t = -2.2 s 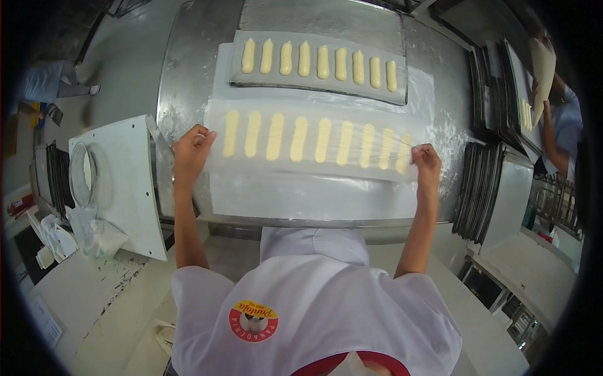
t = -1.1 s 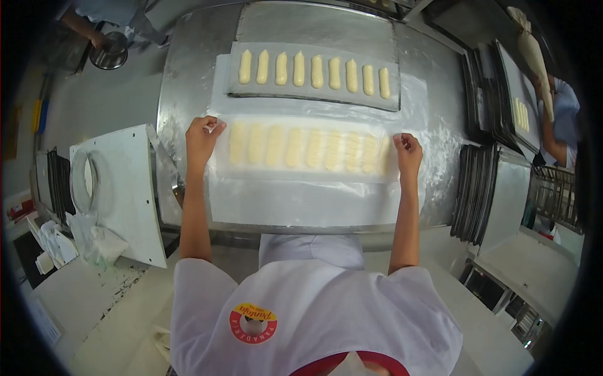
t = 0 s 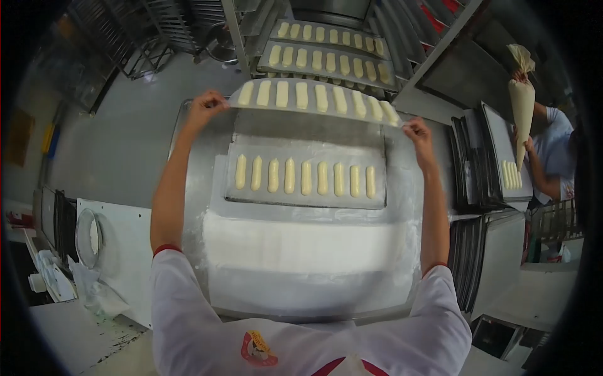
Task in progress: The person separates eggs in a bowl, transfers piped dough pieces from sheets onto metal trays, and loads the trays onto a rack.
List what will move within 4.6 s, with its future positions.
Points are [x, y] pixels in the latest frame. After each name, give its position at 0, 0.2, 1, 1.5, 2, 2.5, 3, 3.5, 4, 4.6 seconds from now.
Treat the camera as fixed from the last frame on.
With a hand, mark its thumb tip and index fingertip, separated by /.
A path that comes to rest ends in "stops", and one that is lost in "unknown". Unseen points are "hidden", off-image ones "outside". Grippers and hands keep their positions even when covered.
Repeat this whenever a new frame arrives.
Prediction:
paper sheet with piped dough strips: [318, 99] [313, 121] stops
paper sheet with piped dough strips: [306, 177] [306, 177] [307, 176] [307, 183] [306, 254] [303, 251] [306, 248] [302, 250] [301, 253] [299, 257]
left hand: [225, 109]/[222, 109] [237, 126]/[235, 124] [233, 143]/[233, 140] [220, 165]/[214, 151] [202, 234]/[191, 221] [213, 267]/[208, 263] [216, 262]/[214, 260] [216, 243]/[214, 241] [215, 249]/[211, 245] [208, 251]/[204, 248]
right hand: [404, 131]/[405, 132] [382, 145]/[383, 143] [384, 162]/[384, 157] [396, 181]/[396, 179] [412, 243]/[414, 243] [386, 272]/[386, 269] [382, 261]/[382, 258] [383, 248]/[384, 247] [386, 251]/[388, 253] [389, 253]/[390, 255]

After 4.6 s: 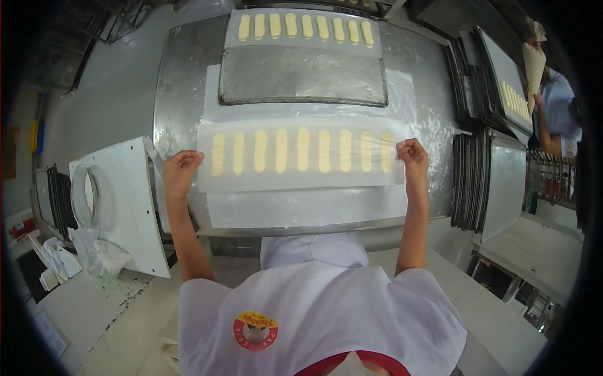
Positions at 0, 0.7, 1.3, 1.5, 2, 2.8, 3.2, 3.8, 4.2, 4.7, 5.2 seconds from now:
paper sheet with piped dough strips: [305, 26] [305, 26] [305, 26] [305, 26] [305, 26] [315, 2] outside outside outside stops
paper sheet with piped dough strips: [302, 151] [297, 150] [298, 156] [299, 163] [310, 51] [320, 58] [330, 17] outside outside stops
metal baking tray: [304, 54] [304, 54] [304, 54] [304, 54] [304, 54] [317, 28] outside outside outside stops
left hand: [203, 156]/[199, 155] [207, 152]/[203, 152] [204, 146]/[200, 145] [194, 164]/[189, 162] [205, 64]/[200, 64] [212, 76]/[213, 65] [220, 24]/[223, 17] outside outside [302, 2]/outside [391, 155]/[382, 132]
right hand: [397, 145]/[399, 148] [386, 146]/[388, 148] [391, 147]/[393, 146] [402, 160]/[405, 160] [411, 81]/[413, 84] [420, 93]/[413, 78] [435, 55]/[428, 41] [418, 18]/[410, 15] [453, 81]/[457, 76] [444, 223]/[453, 220] [451, 193]/[456, 184]

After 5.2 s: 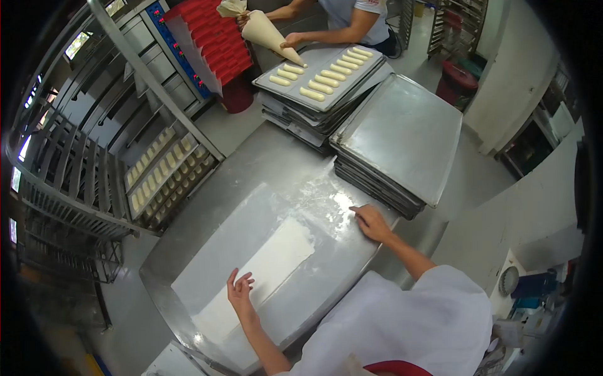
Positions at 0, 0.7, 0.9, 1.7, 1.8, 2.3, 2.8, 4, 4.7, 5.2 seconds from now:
left hand: [246, 279]/[236, 269] [305, 263]/[300, 255] [307, 270]/[303, 262] [308, 270]/[302, 263] [314, 263]/[308, 255] [324, 248]/[318, 241] [323, 245]/[317, 240] [323, 244]/[317, 238] [328, 243]/[323, 236] [331, 240]/[326, 234]

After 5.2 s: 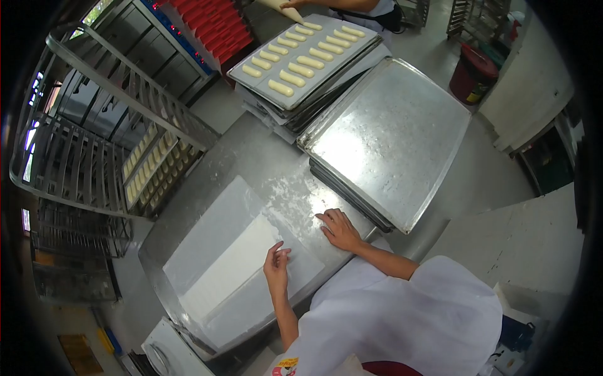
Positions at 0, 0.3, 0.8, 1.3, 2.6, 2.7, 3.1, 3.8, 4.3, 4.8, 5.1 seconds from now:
metal tray with two rows of piped dough: [303, 58] [303, 58] [303, 58] [303, 58] [300, 50] [301, 51] [301, 51] [258, 55] [166, 210] [179, 228] [188, 224]
left hand: [285, 252]/[283, 244] [287, 248]/[285, 240] [290, 175]/[292, 172] [299, 113]/[299, 111] [278, 91]/[288, 94] [275, 94]/[282, 100] [280, 101]/[258, 104] [222, 124]/[227, 117] [158, 280]/[158, 272] [166, 282]/[165, 277] [172, 278]/[171, 274]
right hand: [325, 229]/[320, 216] [325, 228]/[321, 216] [326, 229]/[321, 217] [324, 240]/[316, 223] [333, 43]/[332, 45] [329, 46]/[329, 45] [335, 45]/[338, 39] [289, 63]/[295, 49] [179, 235]/[187, 213] [181, 254]/[191, 241] [186, 251]/[197, 249]

